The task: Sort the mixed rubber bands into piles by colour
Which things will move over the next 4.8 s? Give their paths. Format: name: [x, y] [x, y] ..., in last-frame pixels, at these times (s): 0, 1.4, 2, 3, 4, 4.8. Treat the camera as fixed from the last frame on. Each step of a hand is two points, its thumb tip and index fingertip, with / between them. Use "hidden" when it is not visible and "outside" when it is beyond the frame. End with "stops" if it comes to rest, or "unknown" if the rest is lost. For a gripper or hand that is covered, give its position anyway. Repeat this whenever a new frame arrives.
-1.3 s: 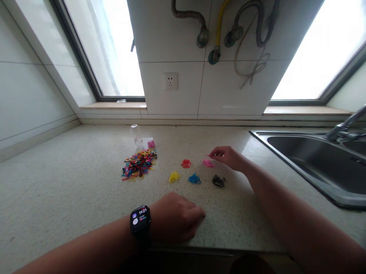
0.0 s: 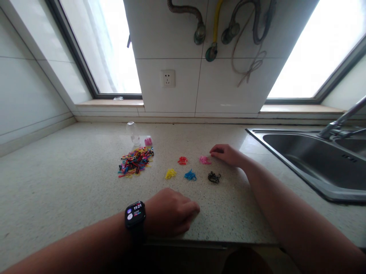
black rubber band: hidden hidden hidden hidden [195, 188] [220, 177]
left hand: [188, 218]/[192, 216] [140, 149]/[141, 149] [138, 152]/[137, 153] [137, 154]/[137, 154] [194, 185]/[194, 185] [216, 179]/[213, 180]

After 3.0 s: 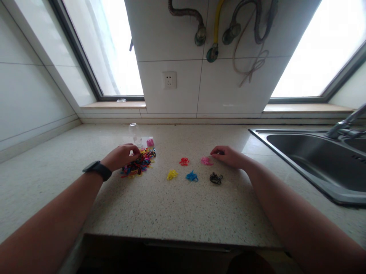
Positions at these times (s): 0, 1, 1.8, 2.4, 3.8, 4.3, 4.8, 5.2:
black rubber band: hidden [196, 189] [222, 178] hidden hidden hidden hidden hidden
yellow rubber band: hidden hidden hidden hidden hidden hidden [179, 161] [175, 178]
left hand: [139, 155]/[139, 155] [196, 186]/[195, 186] [218, 180]/[215, 181] [198, 224]/[206, 220] [198, 230]/[206, 221] [198, 231]/[202, 222] [197, 230]/[206, 220] [196, 229]/[205, 220]
right hand: [213, 156]/[211, 155] [212, 157]/[210, 157] [212, 157]/[209, 157] [212, 157]/[210, 157] [158, 160]/[160, 159] [156, 160]/[158, 160] [180, 160]/[181, 161] [179, 179]/[180, 179]

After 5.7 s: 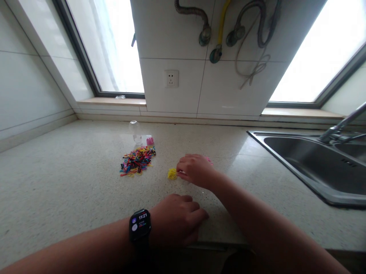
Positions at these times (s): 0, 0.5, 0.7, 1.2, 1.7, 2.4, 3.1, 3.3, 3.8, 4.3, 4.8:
pink rubber band: hidden hidden hidden hidden hidden [152, 156] [183, 173] [196, 170] [208, 160] hidden hidden
left hand: [197, 229]/[206, 219] [197, 229]/[206, 220] [196, 229]/[205, 220] [181, 191]/[186, 190] [148, 157]/[146, 156] [151, 156]/[148, 156] [180, 173]/[181, 173] [191, 176]/[195, 171] [203, 168]/[213, 162] [203, 165]/[209, 162] [190, 217]/[202, 211]
right hand: [179, 174]/[181, 173] [220, 146]/[219, 147] [224, 149]/[223, 150] [219, 152]/[218, 153] stops

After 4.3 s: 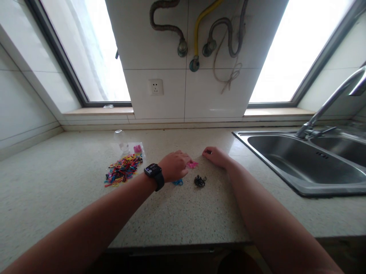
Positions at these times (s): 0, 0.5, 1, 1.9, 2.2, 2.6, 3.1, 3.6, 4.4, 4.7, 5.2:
left hand: [187, 168]/[193, 165] [171, 221]/[183, 214] [178, 250]/[188, 237] [179, 251]/[186, 236] stops
right hand: [204, 154]/[203, 155] [204, 154]/[203, 155] [204, 155]/[204, 156] [160, 162]/[157, 159] [145, 165]/[141, 161] [142, 164]/[142, 162] [143, 162]/[144, 160] [145, 161]/[146, 159] [148, 159]/[147, 158] [147, 159]/[148, 159] [147, 156]/[147, 156]

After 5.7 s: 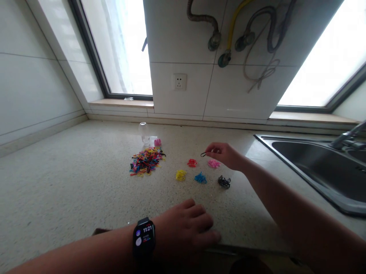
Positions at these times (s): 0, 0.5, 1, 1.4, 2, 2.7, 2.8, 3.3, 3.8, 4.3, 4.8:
black rubber band: [203, 155] [226, 177] hidden hidden hidden hidden hidden hidden hidden hidden hidden
red rubber band: hidden hidden hidden hidden hidden hidden [151, 150] [169, 154] [188, 160] hidden hidden
left hand: [209, 249]/[216, 237] [208, 248]/[220, 238] [208, 247]/[220, 238] [209, 251]/[220, 239] [151, 153]/[154, 152] [150, 154]/[151, 153] [151, 152]/[151, 151] [169, 157]/[168, 156] [185, 170]/[189, 162] [182, 168]/[186, 161] [163, 157]/[166, 155]
right hand: [206, 155]/[206, 155] [230, 178]/[228, 178] [226, 171]/[224, 172] [226, 158]/[225, 161] stops

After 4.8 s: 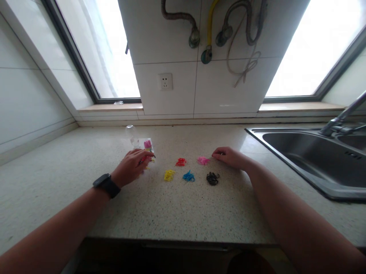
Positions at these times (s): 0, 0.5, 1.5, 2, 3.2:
yellow rubber band: hidden hidden [152, 162] [158, 160] [171, 171]
left hand: [150, 158]/[154, 156] [121, 150]/[125, 150] [125, 149]/[129, 150] stops
right hand: [213, 156]/[213, 158] [213, 155]/[212, 154] [161, 167]/[153, 165] [168, 162]/[158, 161] [181, 166]/[172, 170]

